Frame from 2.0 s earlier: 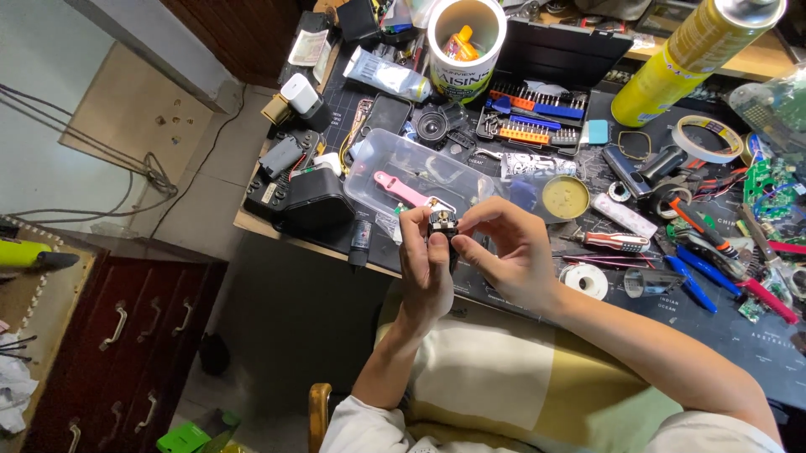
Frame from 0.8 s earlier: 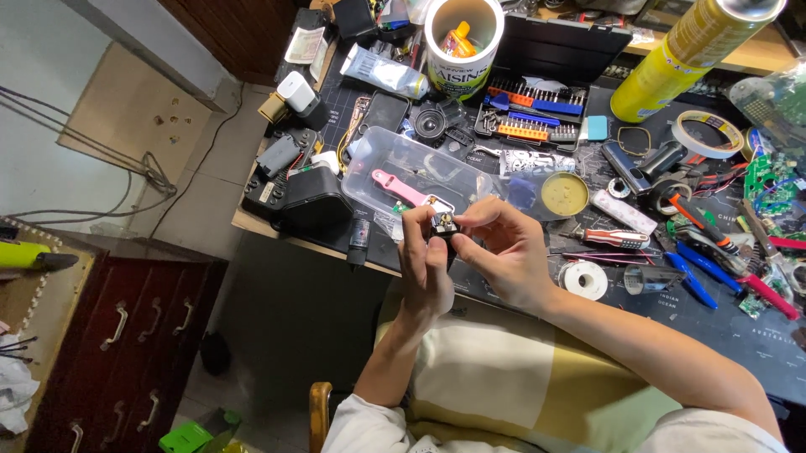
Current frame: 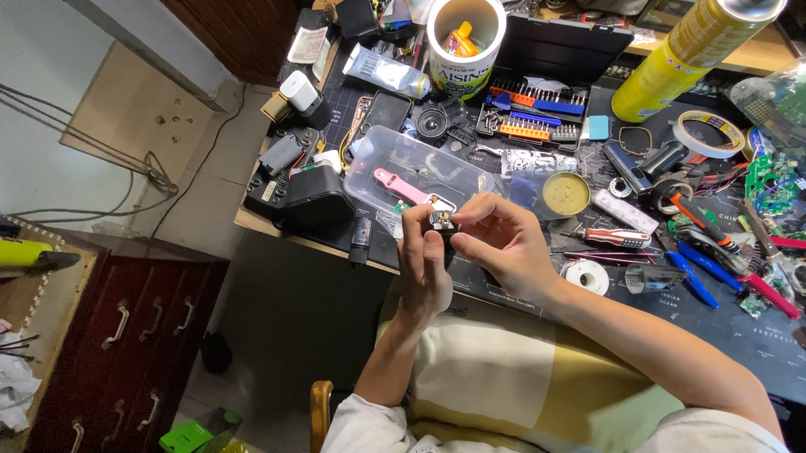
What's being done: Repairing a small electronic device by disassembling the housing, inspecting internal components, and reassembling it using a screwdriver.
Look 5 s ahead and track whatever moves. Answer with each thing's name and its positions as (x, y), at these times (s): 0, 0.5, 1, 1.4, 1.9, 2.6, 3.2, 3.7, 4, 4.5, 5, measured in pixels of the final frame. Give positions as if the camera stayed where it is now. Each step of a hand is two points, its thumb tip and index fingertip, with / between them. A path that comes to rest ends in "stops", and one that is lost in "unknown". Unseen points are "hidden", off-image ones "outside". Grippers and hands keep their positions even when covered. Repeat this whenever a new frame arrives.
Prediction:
black device body with metal contacts: (442, 228) (443, 230) (444, 236) (448, 238) (497, 236) (609, 239) (603, 235) (599, 236) (596, 237) (525, 235) (339, 259)
left hand: (429, 236)/(441, 222) (416, 230)/(439, 218) (439, 235)/(449, 227) (433, 231)/(453, 222) (476, 237)/(491, 214) (590, 241)/(566, 215) (572, 242)/(554, 217) (565, 231)/(556, 216) (579, 241)/(567, 222) (529, 226)/(519, 205) (297, 254)/(338, 231)
right hand: (450, 238)/(457, 222) (454, 233)/(460, 222) (451, 244)/(455, 233) (451, 243)/(461, 232) (519, 246)/(537, 236) (645, 261)/(655, 246) (647, 251)/(662, 258) (646, 255)/(660, 259) (621, 248)/(639, 256) (667, 257)/(656, 231) (513, 188)/(508, 180)

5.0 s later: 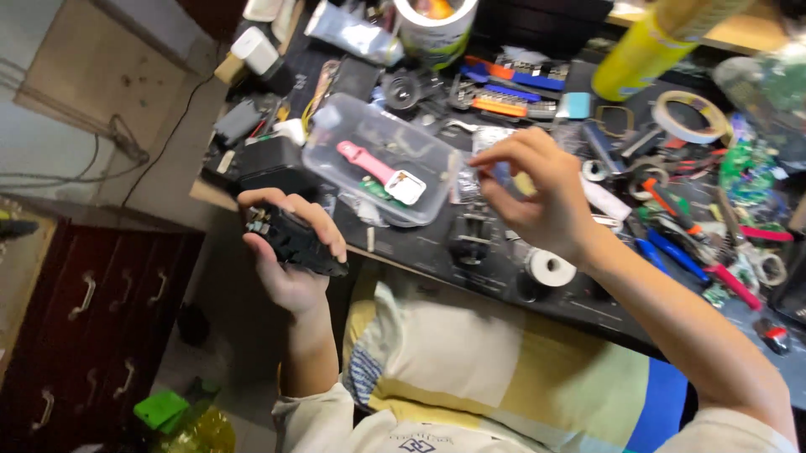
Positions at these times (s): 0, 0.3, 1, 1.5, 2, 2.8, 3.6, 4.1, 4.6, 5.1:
black device body with metal contacts: (292, 242) (263, 248) (265, 216) (312, 216) (358, 220) (470, 244) (404, 213) (450, 211) (614, 169) (596, 184)
dark gray hollow plastic housing: (618, 267) (618, 267) (618, 267) (618, 267) (618, 267) (618, 267) (618, 267) (607, 268) (688, 193) (680, 189)
left hand: (242, 236)/(292, 211) (223, 243)/(256, 218) (231, 214)/(265, 199) (317, 223)/(332, 198) (334, 208)/(359, 189) (471, 263)/(458, 226) (407, 237)/(385, 186) (439, 215)/(436, 175) (637, 176)/(645, 137) (603, 207)/(621, 165)
right hand: (485, 169)/(479, 160) (394, 187)/(388, 174) (404, 148)/(386, 137) (407, 156)/(397, 149) (417, 137)/(421, 136) (551, 214)/(538, 204) (614, 179)/(612, 180) (611, 290)/(615, 245) (661, 206)/(696, 174) (651, 211)/(689, 171)

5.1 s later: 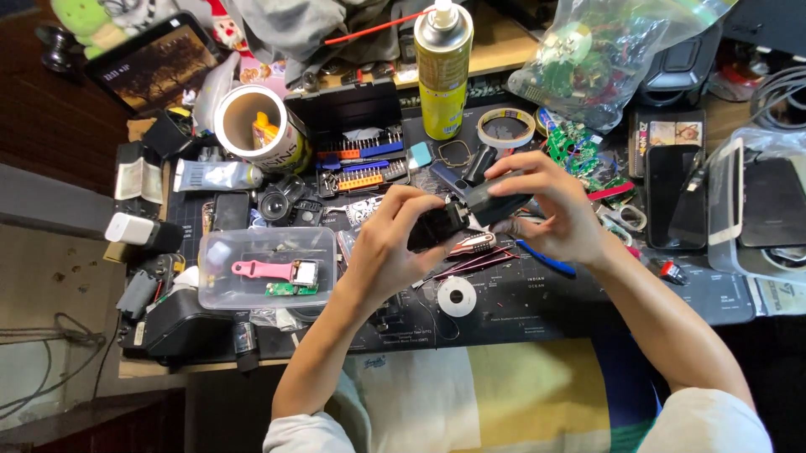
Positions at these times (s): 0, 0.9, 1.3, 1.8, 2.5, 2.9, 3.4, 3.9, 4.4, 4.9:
black device body with metal contacts: (437, 223) (432, 236) (430, 230) (428, 241) (425, 251) (439, 245) (443, 245) (447, 247) (443, 251) (439, 261)
dark gray hollow plastic housing: (496, 201) (481, 223) (498, 208) (478, 228) (472, 236) (489, 230) (495, 236) (489, 239) (483, 241) (480, 264)
left hand: (456, 237)/(442, 203) (457, 252)/(446, 212) (440, 241)/(443, 205) (429, 233)/(434, 231) (447, 276)/(444, 226) (446, 267)/(454, 216) (462, 261)/(462, 220) (466, 265)/(454, 228) (465, 261)/(456, 228) (438, 249)/(447, 236)
right hand: (488, 226)/(491, 186) (475, 239)/(477, 209) (491, 231)/(503, 190) (482, 244)/(481, 236) (477, 252)/(472, 240) (476, 257)/(487, 223) (483, 261)/(488, 211) (470, 262)/(476, 221) (465, 265)/(473, 218) (460, 277)/(469, 234)

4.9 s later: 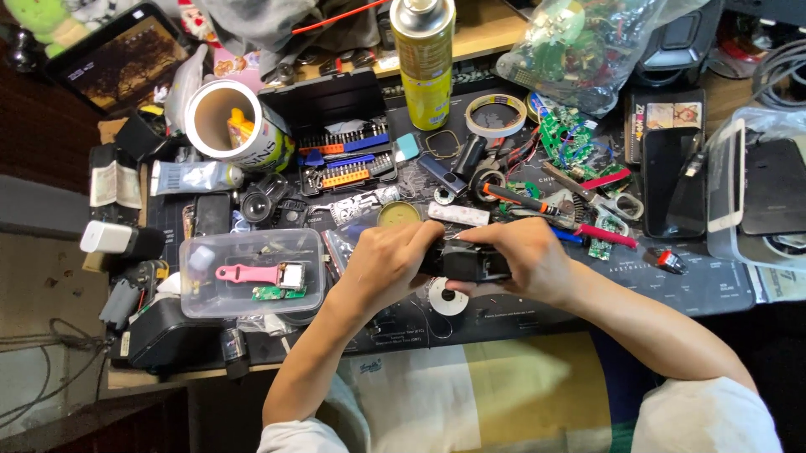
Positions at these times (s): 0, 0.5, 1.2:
dark gray hollow plastic housing: (474, 263) (466, 261) (459, 289)
left hand: (431, 247)/(439, 233) (420, 238)/(426, 239) (452, 290)/(460, 257)
right hand: (453, 276)/(462, 231) (440, 281)/(452, 239) (448, 296)/(456, 260)

